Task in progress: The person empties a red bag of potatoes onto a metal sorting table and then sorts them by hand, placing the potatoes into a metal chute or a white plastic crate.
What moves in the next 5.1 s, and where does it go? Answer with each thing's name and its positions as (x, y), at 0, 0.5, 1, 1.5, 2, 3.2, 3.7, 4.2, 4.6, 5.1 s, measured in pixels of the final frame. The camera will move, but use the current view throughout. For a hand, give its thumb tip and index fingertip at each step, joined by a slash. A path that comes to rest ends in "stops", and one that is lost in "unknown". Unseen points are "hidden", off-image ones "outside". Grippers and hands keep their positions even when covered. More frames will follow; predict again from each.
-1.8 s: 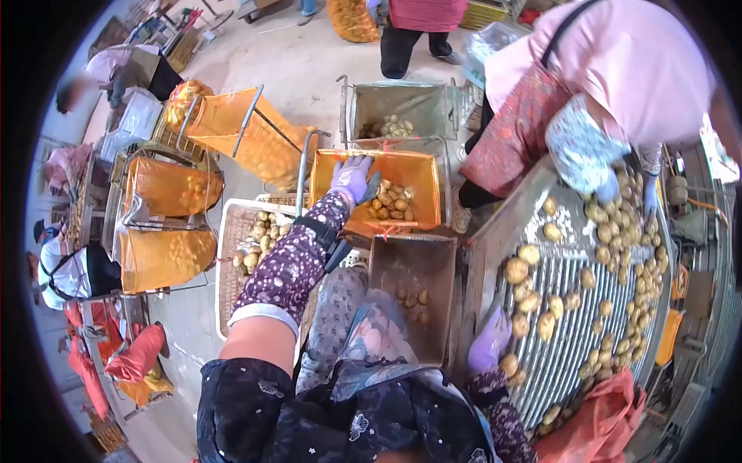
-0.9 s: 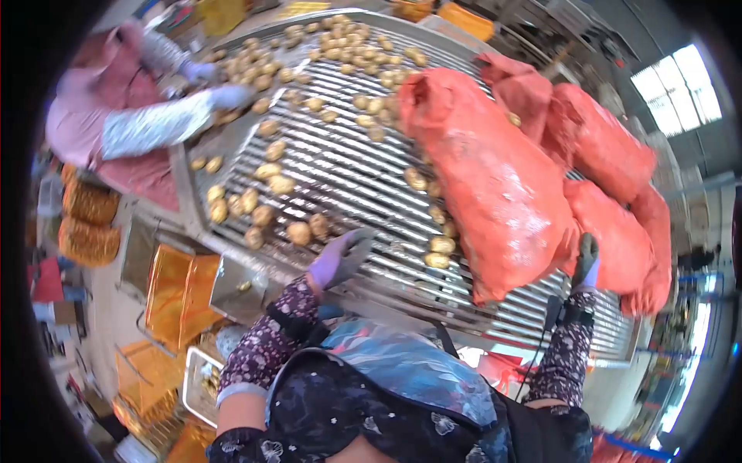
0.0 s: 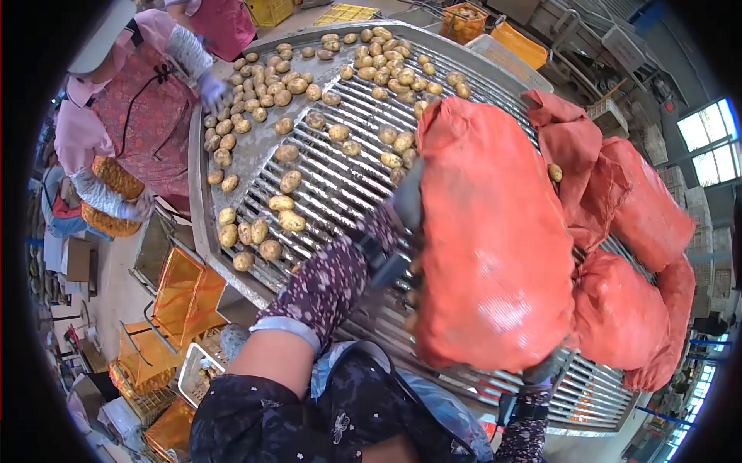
red woven sack: (493, 237) (435, 234) (428, 234) (405, 210) (431, 216) (495, 208) (492, 215) (492, 218) (491, 219) (458, 52)
left hand: (433, 158)/(462, 159) (322, 235)/(343, 236) (310, 280)/(327, 282) (319, 285)/(348, 285) (298, 281)/(328, 298) unknown
right hand: (561, 341)/(549, 320) (485, 336)/(472, 326) (517, 309)/(512, 280) (493, 221)/(522, 185) (572, 268)/(580, 245) unknown

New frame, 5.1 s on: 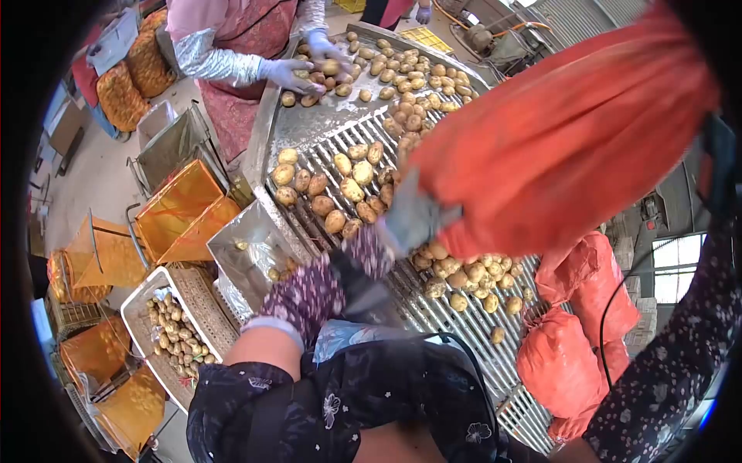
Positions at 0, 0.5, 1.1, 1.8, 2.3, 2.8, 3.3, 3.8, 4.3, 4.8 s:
red woven sack: (556, 145) (574, 248) (642, 275) (574, 251) stops
brown potato: hidden hidden hidden hidden hidden hidden hidden (398, 146) (320, 183) (370, 201)
left hand: (420, 171)/(448, 181) (379, 210)/(395, 207) (293, 246)/(308, 242) (273, 276)/(285, 267) (152, 387)/(155, 387) (207, 325)/(200, 319) (333, 220)/(329, 201) (355, 185)/(363, 167) (313, 192)/(321, 181) (171, 276)/(169, 272)
right hand: (585, 87)/(580, 78) (680, 255)/(679, 250) (615, 265)/(614, 264) (308, 274)/(299, 266) (330, 207)/(325, 185) (251, 236)/(243, 220) (373, 186)/(366, 168) (397, 150)/(398, 133) (320, 215)/(322, 185) (359, 196)/(355, 188)

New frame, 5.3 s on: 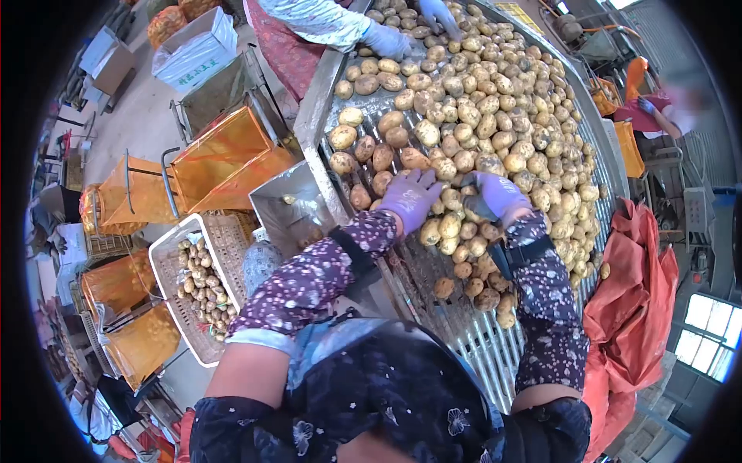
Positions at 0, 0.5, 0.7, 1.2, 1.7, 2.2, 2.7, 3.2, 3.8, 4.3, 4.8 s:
handful of potatoes: hidden hidden (402, 161) (214, 106) hidden hidden hidden hidden hidden hidden hidden
handful of small potatoes: hidden hidden hidden hidden hidden (373, 193) (255, 226) hidden hidden hidden hidden
handful of potatoes: hidden hidden hidden hidden hidden hidden hidden hidden (381, 189) (276, 171) hidden
left hand: (425, 200)/(434, 185) (404, 191)/(408, 174) (409, 173)/(413, 156) (199, 108)/(208, 110) (386, 171)/(389, 155) (375, 171)/(387, 166) (246, 216)/(260, 211) (306, 206)/(316, 187) (362, 170)/(394, 174) (253, 152)/(270, 149) (264, 124)/(272, 118)
right hand: (464, 190)/(470, 174) (440, 135)/(447, 125) (421, 162)/(424, 136) (379, 212)/(378, 180) (423, 113)/(428, 108) (405, 110)/(416, 100) (366, 221)/(368, 193) (421, 172)/(428, 157) (431, 149)/(432, 142) (356, 217)/(359, 174) (424, 243)/(431, 222)

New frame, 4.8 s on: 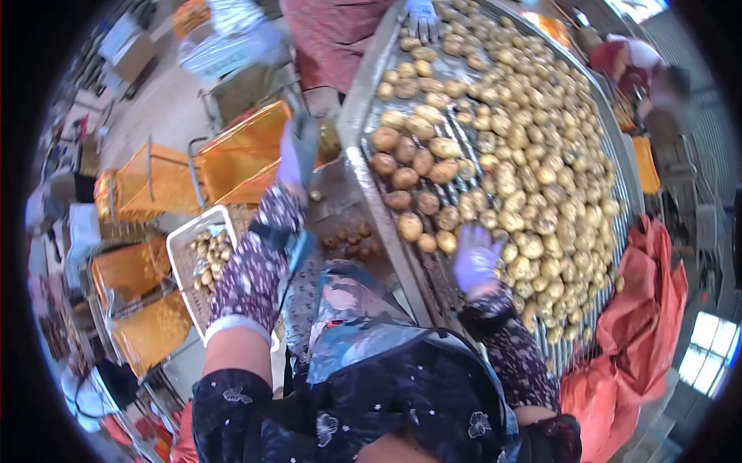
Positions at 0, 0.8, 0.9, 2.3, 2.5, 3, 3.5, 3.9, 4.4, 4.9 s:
left hand: (310, 118)/(317, 113) (415, 170)/(427, 170) (405, 163)/(423, 167) (333, 205)/(367, 204) (349, 204)/(378, 206) (360, 213)/(369, 213) (433, 213)/(435, 182) (416, 164)/(422, 125) (426, 176)/(425, 157) (429, 161)/(441, 155)
right hand: (458, 248)/(466, 227) (430, 148)/(436, 133) (428, 153)/(430, 136) (490, 228)/(501, 207) (485, 261)/(504, 240) (478, 252)/(483, 235) (464, 208)/(478, 185) (473, 230)/(479, 215) (462, 165)/(466, 158) (461, 135)/(464, 124)

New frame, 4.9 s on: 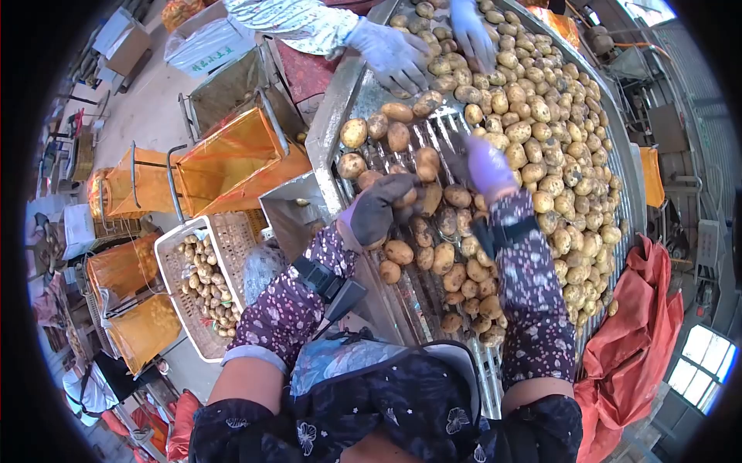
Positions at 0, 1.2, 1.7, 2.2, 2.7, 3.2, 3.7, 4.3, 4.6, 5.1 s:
handful of potatoes: (401, 194) (206, 114) hidden hidden hidden hidden hidden hidden hidden hidden
handful of potatoes: hidden hidden hidden hidden (400, 221) (389, 209) (363, 219) (235, 147) hidden hidden
red string scrap: hidden hidden hidden hidden (423, 213) (411, 195) (379, 201) (375, 243) (383, 257) hidden
left hand: (405, 190)/(420, 180) (229, 124)/(239, 120) (388, 197)/(403, 169) (431, 213)/(445, 206) (388, 193)/(420, 198) (365, 177)/(406, 181) (350, 206)/(380, 195) (214, 143)/(226, 137) (232, 163)/(259, 159) (174, 268)/(161, 258)
right hand: (447, 154)/(452, 139) (456, 250)/(470, 232) (476, 229)/(480, 214) (473, 197)/(474, 178) (471, 182)/(482, 174) (443, 148)/(451, 136) (377, 214)/(380, 184) (392, 256)/(390, 235) (388, 269)/(384, 252) (421, 298)/(434, 279)

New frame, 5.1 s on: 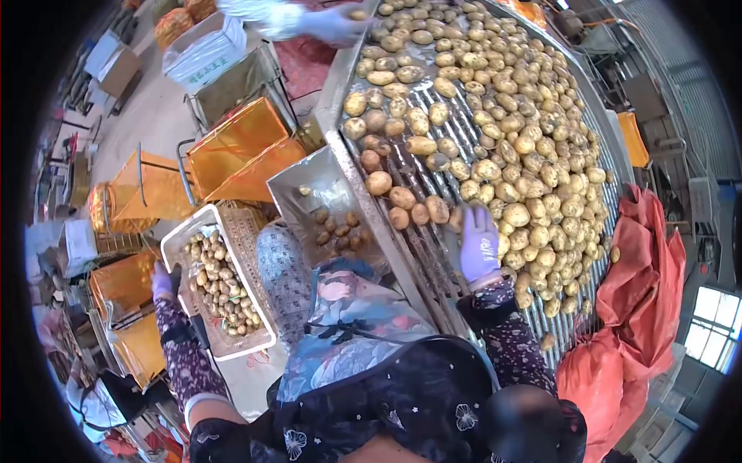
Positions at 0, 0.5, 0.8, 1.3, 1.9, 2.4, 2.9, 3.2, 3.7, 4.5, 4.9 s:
handful of potatoes: hidden hidden hidden (459, 176) (355, 176) (229, 93) hidden hidden hidden hidden hidden
handful of reddish potatoes: hidden hidden hidden hidden hidden hidden hidden hidden (354, 168) (346, 163) (305, 170)
left hand: (184, 254)/(169, 246) (394, 185)/(399, 164) (401, 168)/(402, 153) (413, 225)/(430, 210) (332, 166)/(363, 157) (234, 85)/(236, 82) (326, 141)/(330, 131) (333, 157)/(343, 148) (335, 145)/(360, 143) (318, 139)/(357, 134) (271, 148)/(307, 130)
right hand: (432, 231)/(441, 209) (450, 172)/(458, 161) (434, 170)/(430, 151) (452, 183)/(452, 166) (349, 184)/(362, 152) (419, 192)/(419, 173) (363, 153)/(370, 132) (368, 174)/(361, 149) (384, 130)/(390, 114) (390, 131)/(393, 110) (319, 155)/(321, 123)

